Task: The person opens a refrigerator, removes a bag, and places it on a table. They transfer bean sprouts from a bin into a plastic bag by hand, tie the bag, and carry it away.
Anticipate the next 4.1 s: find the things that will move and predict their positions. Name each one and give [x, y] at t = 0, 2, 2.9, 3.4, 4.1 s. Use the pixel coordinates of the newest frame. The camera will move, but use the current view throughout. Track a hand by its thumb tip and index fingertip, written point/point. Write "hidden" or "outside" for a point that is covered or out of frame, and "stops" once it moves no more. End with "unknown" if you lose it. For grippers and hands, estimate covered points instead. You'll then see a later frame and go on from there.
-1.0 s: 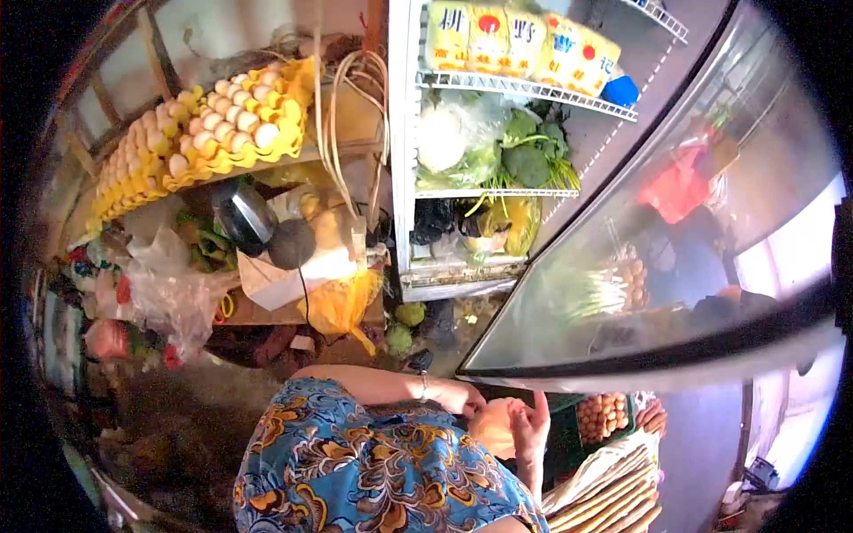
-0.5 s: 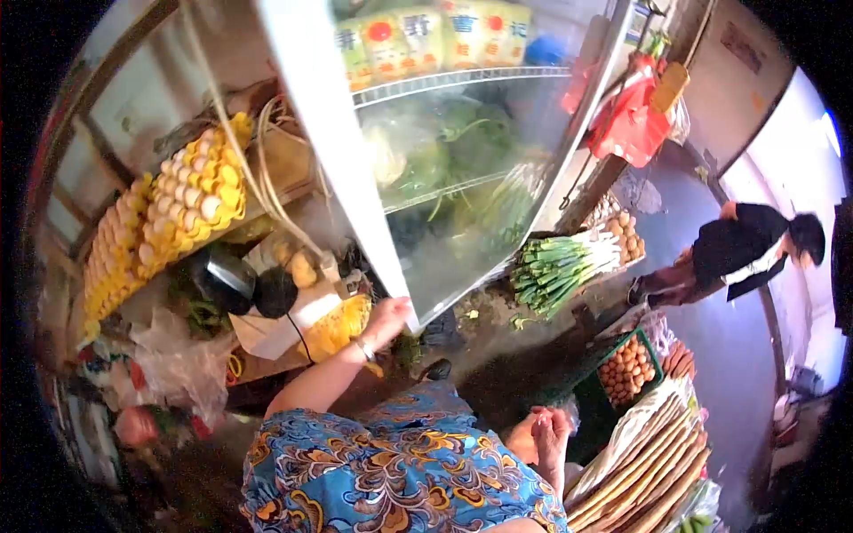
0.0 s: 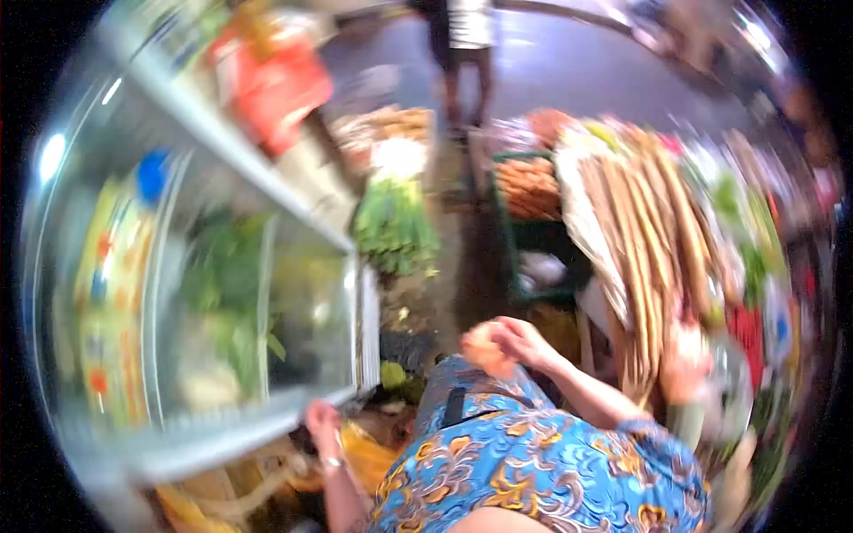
small filled pink plastic bag: [486, 349] [393, 246] [401, 197] [401, 138] [398, 124]
larger filled pink plastic bag: [684, 365] [675, 194] [540, 83] [539, 95] [501, 79]
left hand: [331, 408]/[324, 400] [383, 235]/[381, 246] [391, 194]/[388, 206] [391, 129]/[392, 135] [385, 123]/[383, 126]
right hand: [494, 330]/[489, 333] [752, 203]/[746, 208] [565, 91]/[565, 95] [552, 97]/[554, 99] [518, 84]/[514, 87]

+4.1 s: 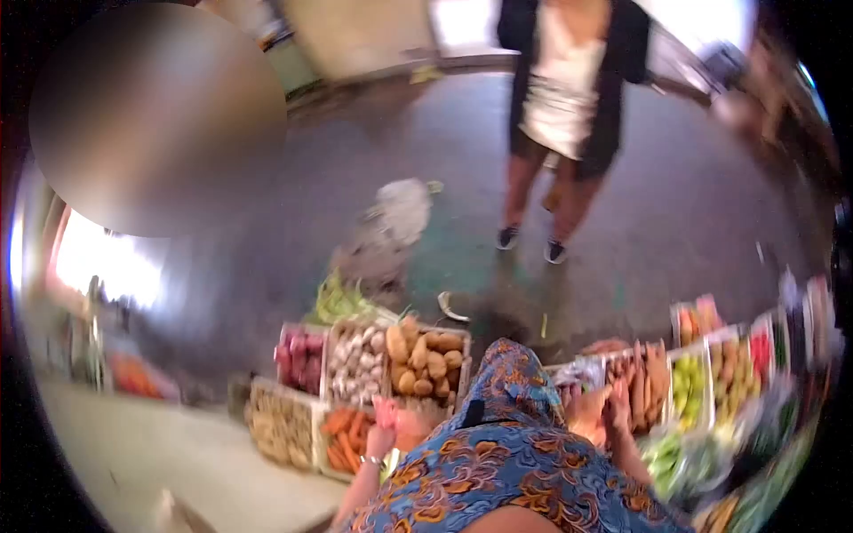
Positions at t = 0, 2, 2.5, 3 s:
small filled pink plastic bag: [413, 426] [706, 187] [753, 200] [798, 240]
larger filled pink plastic bag: [588, 416] [768, 293] [767, 296] [799, 316]
left hand: [392, 429]/[390, 427] [705, 180]/[703, 179] [753, 194]/[753, 192] [802, 232]/[797, 231]
right hand: [613, 392]/[605, 397] [774, 306]/[772, 303] [773, 307]/[767, 308] [803, 333]/[800, 328]

